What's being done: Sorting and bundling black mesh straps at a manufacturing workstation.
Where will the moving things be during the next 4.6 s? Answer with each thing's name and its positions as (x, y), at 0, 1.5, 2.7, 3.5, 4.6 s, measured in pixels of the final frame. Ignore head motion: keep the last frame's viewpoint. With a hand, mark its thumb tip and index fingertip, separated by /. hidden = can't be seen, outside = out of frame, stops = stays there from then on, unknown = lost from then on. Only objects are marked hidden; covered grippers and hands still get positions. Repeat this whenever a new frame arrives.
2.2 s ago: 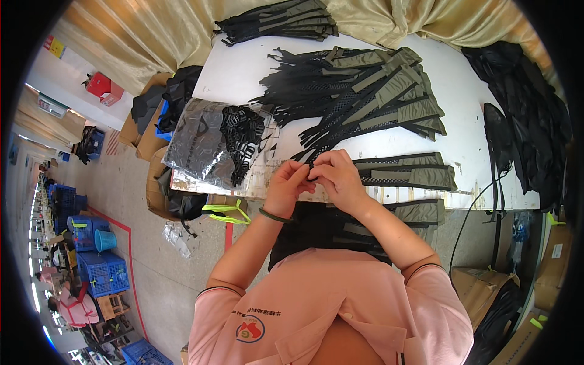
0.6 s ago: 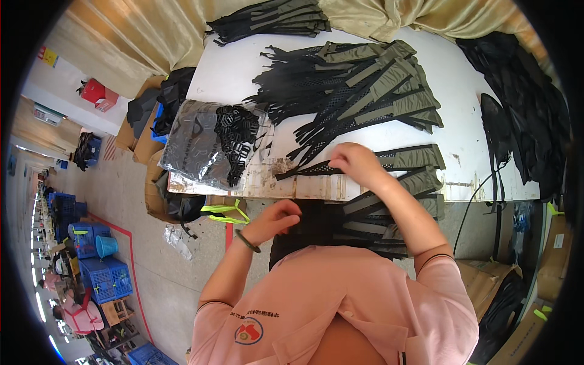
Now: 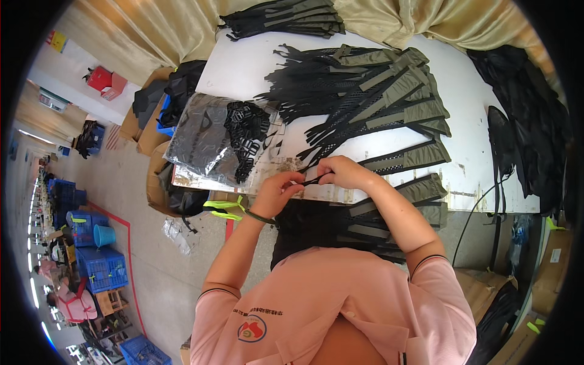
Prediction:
black mesh strap with olive panel: (392, 162) (393, 168) (398, 168) (386, 159) (380, 188)
black mesh strap with olive panel: (383, 120) (383, 120) (383, 120) (383, 120) (391, 133)
small black plastic buckle: hidden (253, 144) (309, 173) (322, 173) hidden
left hand: (300, 189)/(300, 178) (255, 149)/(249, 143) (300, 167)/(304, 169) (316, 175)/(314, 170) (290, 196)/(284, 183)
right hand: (323, 184)/(324, 176) (303, 186)/(300, 181) (319, 178)/(316, 171) (322, 183)/(329, 172) (378, 153)/(382, 142)

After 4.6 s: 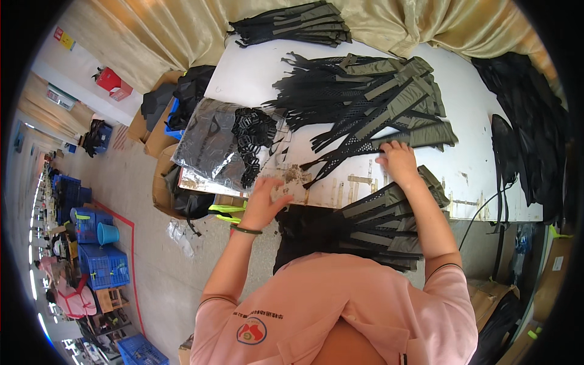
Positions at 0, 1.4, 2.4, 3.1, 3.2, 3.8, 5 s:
black mesh strap with olive panel: (394, 141) (388, 185) (395, 174) (388, 177) (394, 186) stops
left hand: (294, 202)/(289, 189) (313, 178)/(311, 171) (252, 152)/(248, 149) (265, 149)/(266, 144) (275, 145)/(273, 142) (317, 172)/(321, 171) (320, 175)/(323, 180)
right hand: (382, 161)/(386, 150) (326, 180)/(324, 176) (320, 192)/(317, 187) (319, 195)/(318, 191) (329, 192)/(328, 188) (332, 177)/(331, 175) (335, 187)/(334, 185)

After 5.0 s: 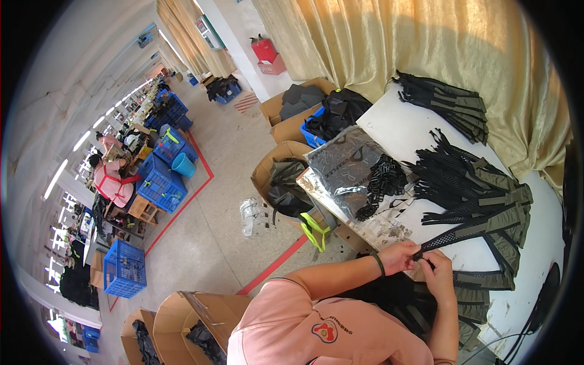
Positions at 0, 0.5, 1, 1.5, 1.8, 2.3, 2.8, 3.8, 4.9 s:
black mesh strap with olive panel: (467, 279) (467, 279) (468, 272) (467, 263) (468, 264) (471, 268) (448, 311) hidden hidden
black mesh strap with olive panel: (480, 227) (480, 227) (480, 227) (480, 227) (480, 227) (480, 227) (478, 230) (455, 271) (463, 281)
small black plastic buckle: (418, 256) (423, 255) (426, 257) (431, 263) (435, 260) hidden hidden hidden hidden
left hand: (419, 245)/(418, 250) (424, 246)/(422, 251) (430, 247)/(425, 247) (431, 258)/(430, 255) (433, 271)/(435, 260) (429, 272)/(433, 266) (392, 262)/(390, 258) (408, 250)/(408, 244) (418, 240)/(415, 238)
right hand: (426, 261)/(426, 259) (426, 261)/(427, 254) (427, 262)/(431, 258) (428, 268)/(439, 262) (433, 267)/(445, 262) (441, 259)/(439, 260) (437, 298)/(440, 299) (447, 274)/(456, 264) (426, 256)/(426, 253)

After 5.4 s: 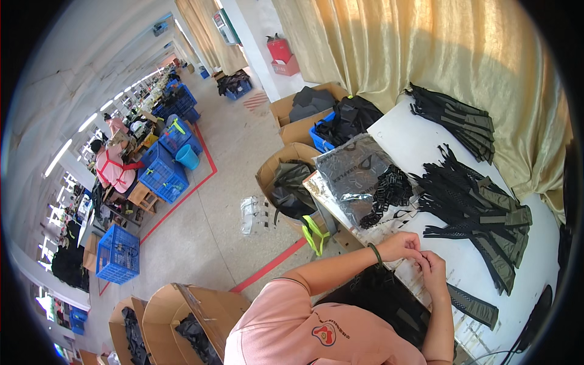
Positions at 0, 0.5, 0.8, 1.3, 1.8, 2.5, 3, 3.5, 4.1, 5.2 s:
small black plastic buckle: hidden hidden hidden hidden (400, 211) (424, 255) (430, 255) (429, 258) (427, 255) (436, 263)
left hand: (418, 259)/(417, 253) (419, 261)/(419, 257) (411, 255)/(412, 252) (389, 207)/(393, 198) (398, 217)/(393, 207) (420, 259)/(424, 254) (422, 259)/(429, 254) (422, 261)/(428, 257) (424, 252)/(424, 255) (428, 277)/(432, 267)
right hand: (421, 259)/(418, 258) (423, 264)/(420, 263) (416, 261)/(416, 257) (410, 265)/(412, 262) (414, 265)/(411, 266) (427, 260)/(424, 259) (432, 259)/(429, 258) (430, 262)/(428, 260) (426, 267)/(426, 263) (429, 274)/(440, 270)

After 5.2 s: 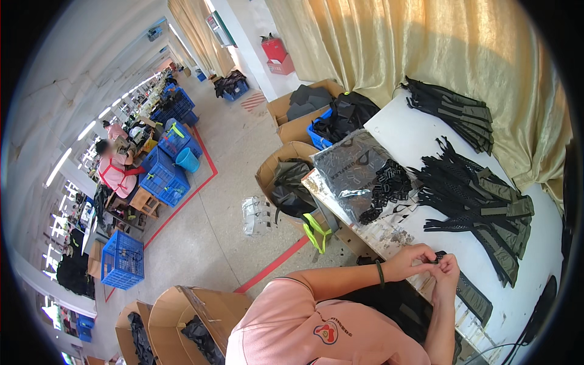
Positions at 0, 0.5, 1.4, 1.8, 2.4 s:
black mesh strap with olive panel: (464, 289) (468, 294) (453, 294) (431, 295) (426, 292)
black mesh strap with olive panel: (486, 235) (486, 235) (486, 235) (486, 235) (470, 247)
left hand: (430, 271)/(433, 261) (430, 271)/(433, 261) (408, 263)/(407, 258) (388, 256)/(380, 249) (430, 260)/(437, 243)
right hand: (431, 268)/(442, 264) (439, 266)/(447, 258) (458, 259)/(460, 251) (471, 261)/(477, 254) (480, 250)/(482, 245)

